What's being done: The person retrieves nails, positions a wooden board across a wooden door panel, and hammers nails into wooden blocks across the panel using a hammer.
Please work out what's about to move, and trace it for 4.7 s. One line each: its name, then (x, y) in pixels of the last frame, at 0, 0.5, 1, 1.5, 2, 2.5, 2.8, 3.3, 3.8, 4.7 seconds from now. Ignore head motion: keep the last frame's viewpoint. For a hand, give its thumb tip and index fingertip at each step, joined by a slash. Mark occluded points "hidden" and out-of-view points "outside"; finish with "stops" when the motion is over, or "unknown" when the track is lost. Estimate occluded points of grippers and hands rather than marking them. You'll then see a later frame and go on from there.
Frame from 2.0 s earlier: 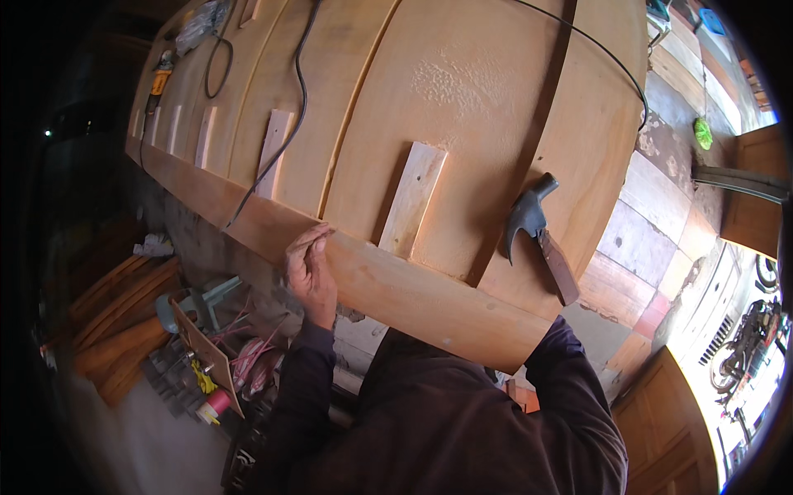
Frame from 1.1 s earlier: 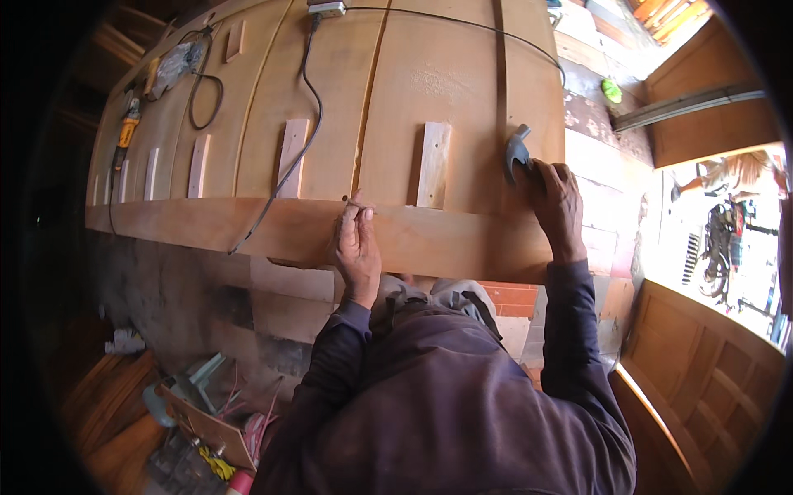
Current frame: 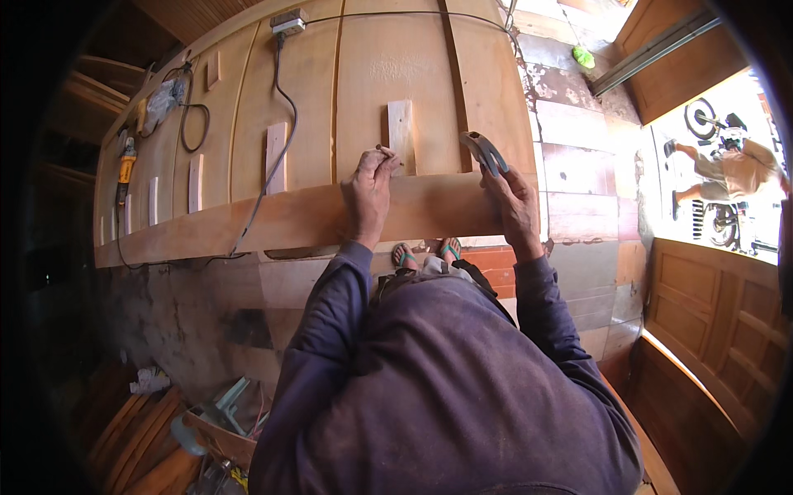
claw hammer: (492, 163) (488, 163) (482, 143) (421, 139) (453, 121) (463, 118) (455, 118) (432, 139) (468, 115) (457, 115)
right hand: (492, 172)/(484, 173) (490, 172)/(482, 174) (474, 177)/(475, 160) (426, 171)/(439, 154) (444, 160)/(454, 136) (457, 157)/(468, 137) (449, 158)/(457, 135) (432, 168)/(438, 140) (462, 153)/(471, 130) (432, 161)/(436, 133)

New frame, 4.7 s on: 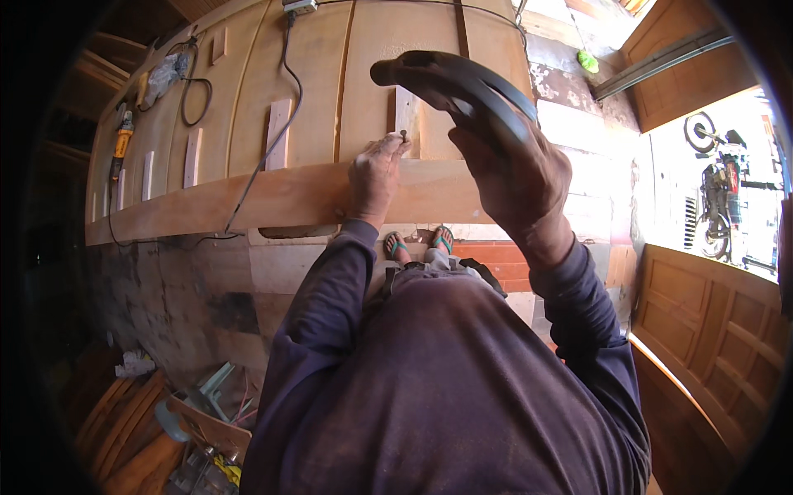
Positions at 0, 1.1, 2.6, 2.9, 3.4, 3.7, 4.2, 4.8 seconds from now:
claw hammer: (468, 101) (472, 96) (497, 150) (504, 153) (522, 153) (524, 152) (524, 159) (479, 160)
metal nail: (404, 136) (400, 135) (286, 265) hidden hidden hidden hidden (251, 147)
black power cord: (297, 104) (297, 104) (297, 104) (289, 112) (223, 120) (190, 112) (193, 110) (175, 106)
left hand: (406, 145)/(402, 142) (402, 143)/(398, 141) (299, 267)/(306, 269) (262, 171)/(252, 169) (224, 136)/(220, 149) (182, 143)/(180, 155) (185, 157)/(186, 161) (255, 150)/(256, 151)
right hand: (443, 142)/(451, 113) (467, 134)/(472, 107) (497, 171)/(495, 158) (502, 170)/(502, 158) (521, 167)/(520, 158) (522, 166)/(522, 156) (522, 174)/(522, 165) (474, 177)/(477, 165)

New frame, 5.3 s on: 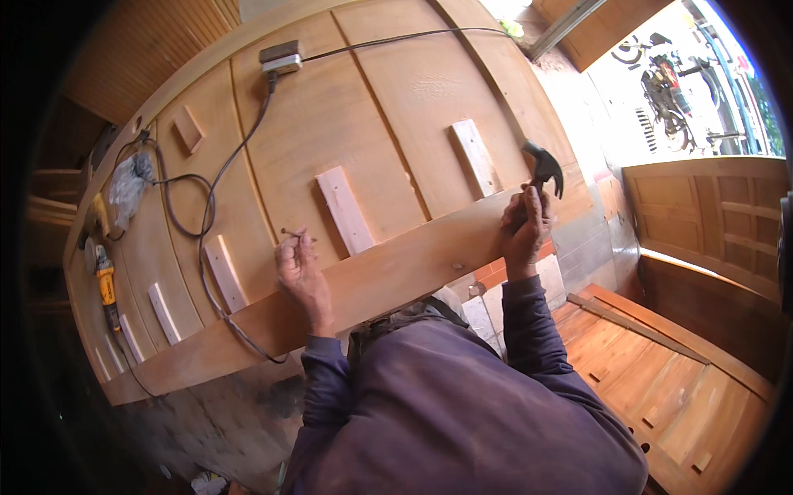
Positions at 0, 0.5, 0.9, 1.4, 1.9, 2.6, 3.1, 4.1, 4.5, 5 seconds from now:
claw hammer: (540, 177) (530, 176) (522, 174) (523, 175) (521, 175) (351, 143) (396, 131) (380, 123) (342, 120) (368, 127)
metal nail: (295, 234) (295, 230) (315, 177) (317, 178) (320, 176) (329, 175) (325, 181) (326, 175) stops
left hand: (305, 237)/(306, 235) (301, 227)/(299, 224) (319, 182)/(316, 181) (324, 180)/(320, 180) (327, 180)/(321, 179) (334, 182)/(328, 180) stops
right hand: (533, 191)/(526, 188) (523, 193)/(517, 190) (516, 190)/(512, 190) (518, 189)/(511, 189) (515, 191)/(510, 188) (366, 173)/(364, 147) (402, 168)/(402, 141) (389, 162)/(389, 132) (355, 168)/(344, 138) (375, 169)/(382, 138)

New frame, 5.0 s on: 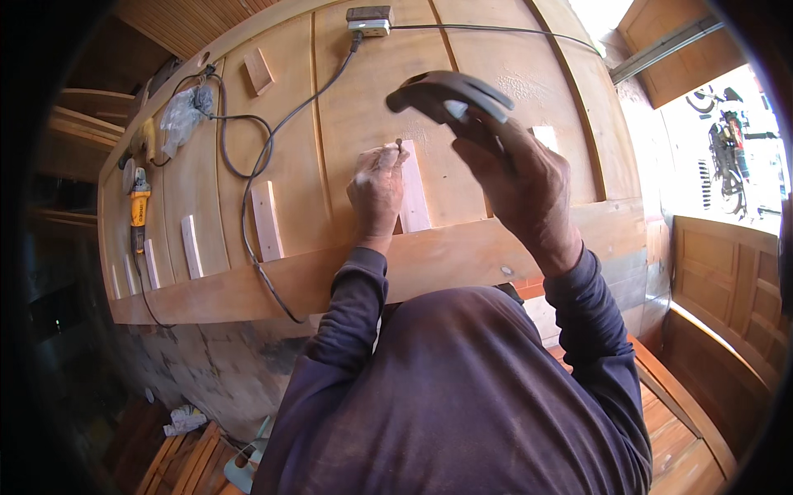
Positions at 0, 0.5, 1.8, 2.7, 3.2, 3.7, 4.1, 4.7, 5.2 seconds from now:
claw hammer: (461, 105) (455, 111) (462, 86) (449, 99) (478, 94) (430, 130) (437, 133) (470, 92) (448, 107)
right hand: (459, 150)/(474, 120) (452, 149)/(474, 135) (459, 128)/(471, 101) (445, 147)/(457, 122) (476, 140)/(489, 122) (441, 155)/(447, 134) (446, 159)/(451, 132) (470, 137)/(483, 116) (449, 145)/(461, 124)

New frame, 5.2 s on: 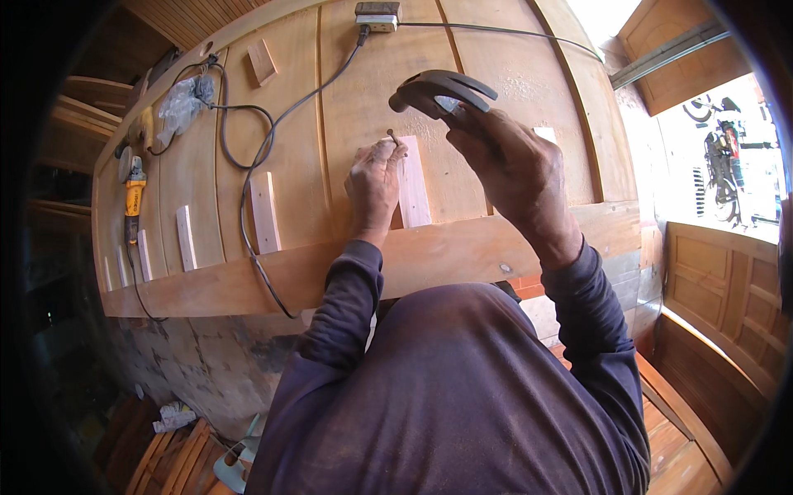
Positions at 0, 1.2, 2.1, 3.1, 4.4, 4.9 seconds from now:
claw hammer: (455, 103) (483, 95) (472, 107) (477, 112) (489, 95) (482, 105)
right hand: (454, 139)/(467, 119) (479, 136)/(493, 121) (473, 144)/(483, 125) stops

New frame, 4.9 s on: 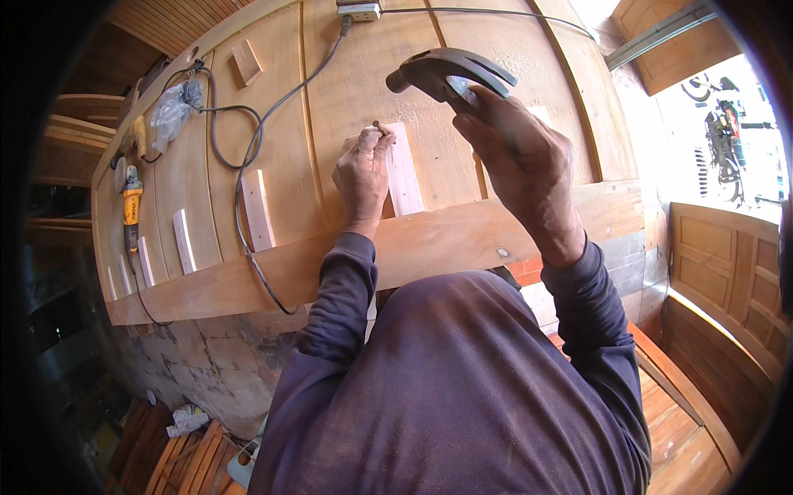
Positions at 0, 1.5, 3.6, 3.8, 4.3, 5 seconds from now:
claw hammer: (463, 84) (477, 79) (464, 79) (462, 78) (418, 110) (419, 111)
right hand: (462, 127)/(472, 105) (473, 124)/(485, 102) (465, 125)/(476, 97) (462, 123)/(473, 95) (430, 135)/(430, 108) (433, 137)/(428, 110)

